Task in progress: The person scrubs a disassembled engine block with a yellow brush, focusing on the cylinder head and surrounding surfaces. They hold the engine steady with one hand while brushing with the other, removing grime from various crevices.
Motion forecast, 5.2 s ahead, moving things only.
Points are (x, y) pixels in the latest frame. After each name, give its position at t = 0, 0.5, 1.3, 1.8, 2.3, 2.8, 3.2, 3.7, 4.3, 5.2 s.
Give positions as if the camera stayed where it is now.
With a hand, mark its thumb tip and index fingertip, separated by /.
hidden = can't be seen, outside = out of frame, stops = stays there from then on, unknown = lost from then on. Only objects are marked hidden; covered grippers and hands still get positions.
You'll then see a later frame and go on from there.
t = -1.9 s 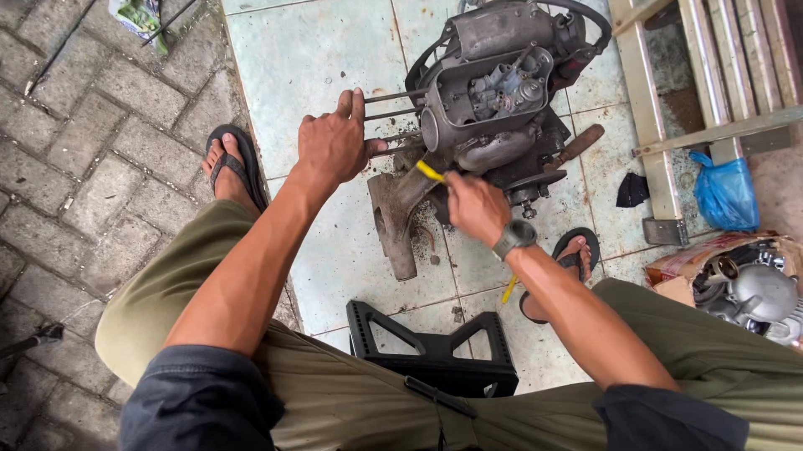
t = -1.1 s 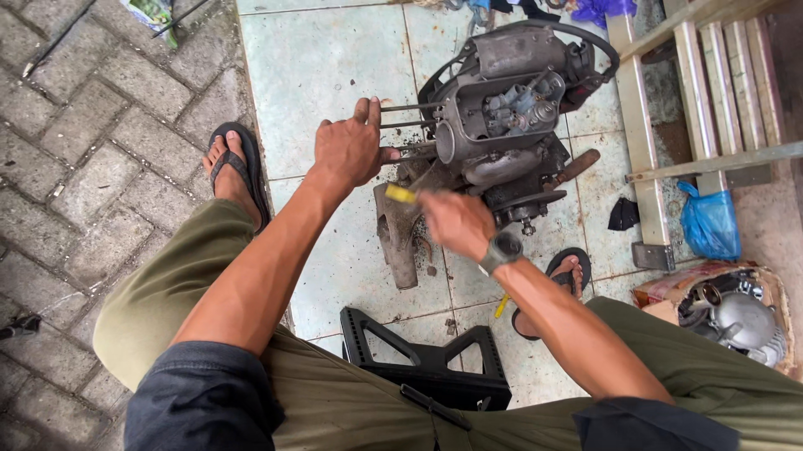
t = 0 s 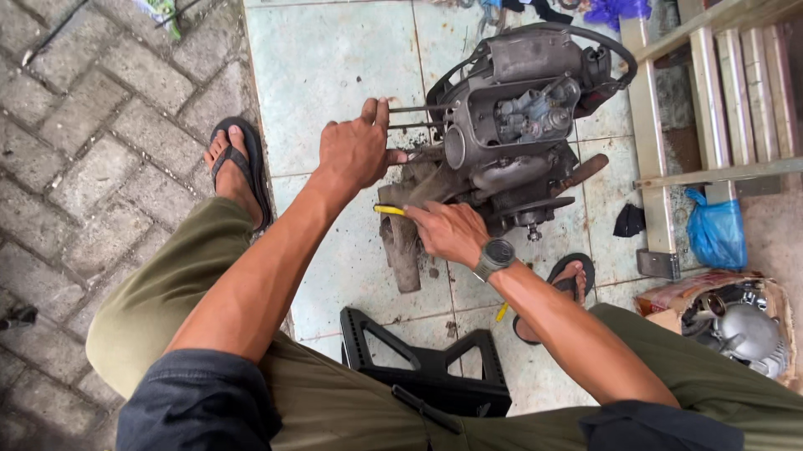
yellow scrub brush: (399, 212) (406, 215) (442, 201) (430, 226) (435, 255) (445, 219) (449, 215) (429, 250) (425, 264) (415, 195)
right hand: (424, 225)/(408, 215) (428, 218)/(415, 216) (458, 215)/(453, 213) (453, 235)/(445, 238) (451, 260)/(456, 263) (453, 228)/(452, 234) (456, 226)/(453, 235) (444, 261)/(440, 258) (440, 270)/(436, 264) (428, 202)/(425, 194)

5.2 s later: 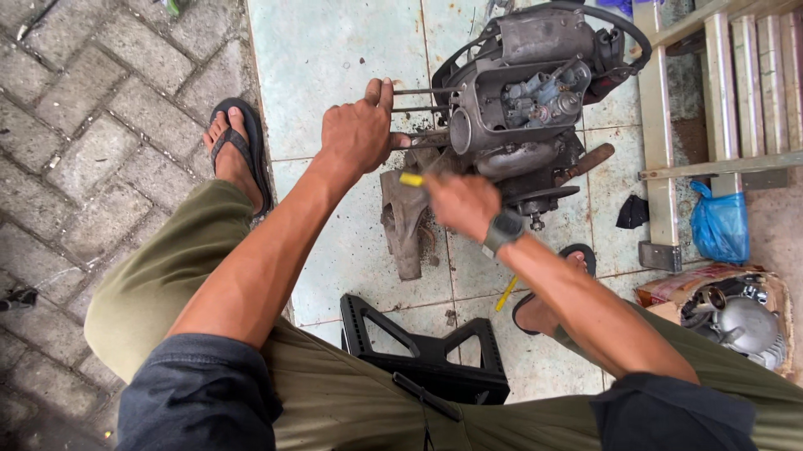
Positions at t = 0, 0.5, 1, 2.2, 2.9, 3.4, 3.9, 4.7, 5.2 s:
yellow scrub brush: (418, 182) (411, 191) (413, 183) (456, 174) (462, 178) (462, 186) (463, 195) (465, 203) (454, 203)
right hand: (431, 189)/(427, 181) (437, 204)/(425, 192) (425, 202)/(418, 190) (457, 208)/(452, 189) (468, 203)/(464, 188) (469, 213)/(468, 201) (465, 221)/(464, 212) (469, 228)/(465, 219) (456, 225)/(451, 218)

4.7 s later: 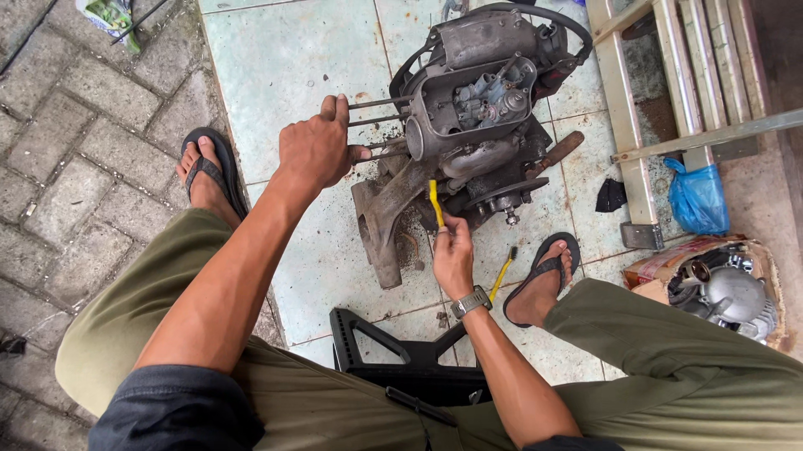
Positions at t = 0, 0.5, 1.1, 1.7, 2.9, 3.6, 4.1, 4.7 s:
yellow scrub brush: (437, 207) (426, 207) (425, 197) (437, 197) (420, 173) (435, 176) (425, 165) (436, 177)
right hand: (443, 231)/(438, 222) (431, 229)/(425, 223) (435, 217)/(431, 211) (447, 220)/(444, 211) (424, 201)/(422, 191) (444, 206)/(439, 189) (435, 196)/(429, 178) (444, 200)/(447, 201)

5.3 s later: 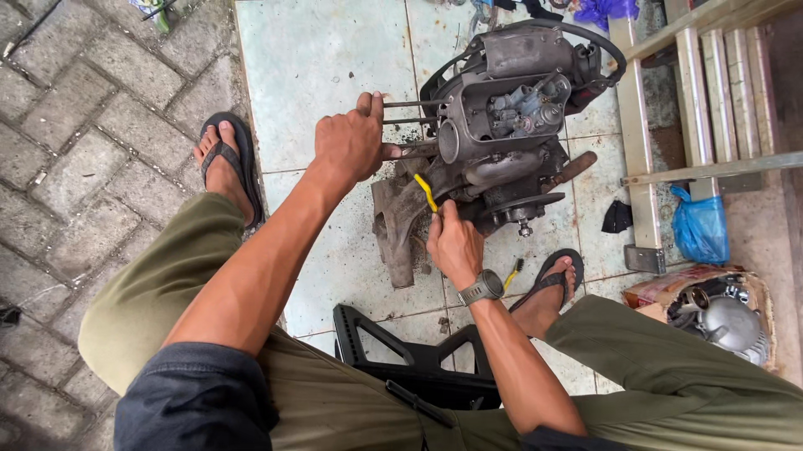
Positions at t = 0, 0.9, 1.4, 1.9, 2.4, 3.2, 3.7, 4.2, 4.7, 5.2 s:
yellow scrub brush: (429, 195) (438, 198) (448, 187) (445, 180) (452, 184) (456, 209) (433, 217) (453, 178) (430, 204) (443, 212)
right hand: (437, 214)/(439, 218) (438, 220)/(439, 215) (452, 208)/(448, 218) (448, 199)/(445, 207) (460, 205)/(457, 218) (463, 227)/(460, 242) (448, 239)/(444, 223) (461, 204)/(456, 186) (444, 227)/(437, 215) (455, 235)/(451, 225)

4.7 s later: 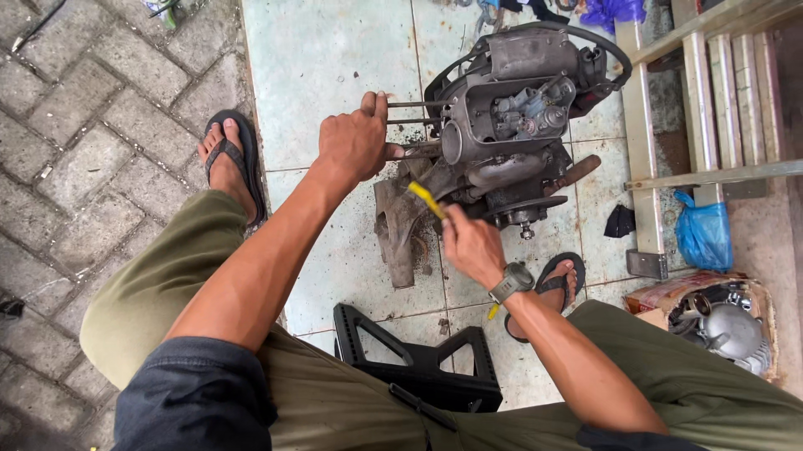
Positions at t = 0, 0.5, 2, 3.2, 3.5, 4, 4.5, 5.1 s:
yellow scrub brush: (433, 205) (445, 213) (438, 237) (418, 245) (443, 245) (425, 235) (425, 235) (417, 249)
right hand: (446, 228)/(439, 216) (457, 237)/(453, 227) (450, 254)/(445, 247) (421, 266)/(423, 253) (446, 260)/(446, 254) (426, 249)/(429, 252) (428, 246)/(432, 253) (418, 263)/(422, 268)

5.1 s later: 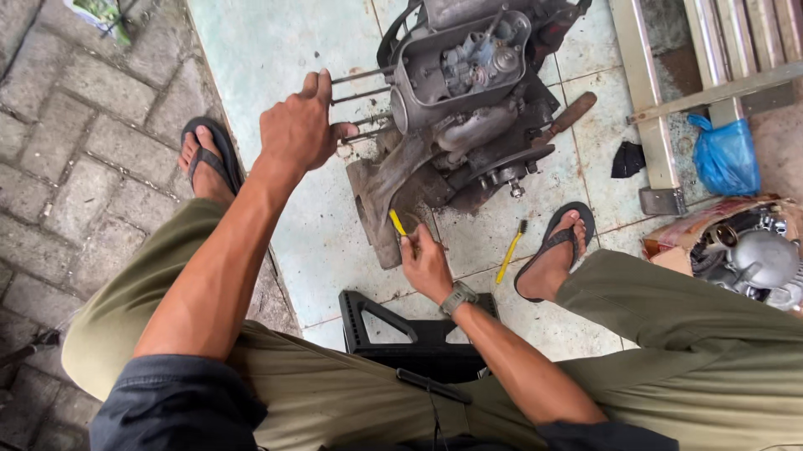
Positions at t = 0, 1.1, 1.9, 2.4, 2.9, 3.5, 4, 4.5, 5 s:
yellow scrub brush: (400, 227) (406, 222) (397, 197) (383, 177) (379, 174) (361, 180) (358, 168) (358, 180) (358, 183)
right hand: (403, 241)/(409, 244) (409, 231)/(414, 235) (402, 202)/(407, 205) (389, 181)/(391, 182) (379, 179)/(385, 172) (373, 174)/(376, 178) (374, 167)/(364, 163) (378, 174)/(355, 167) (373, 178)/(365, 174)

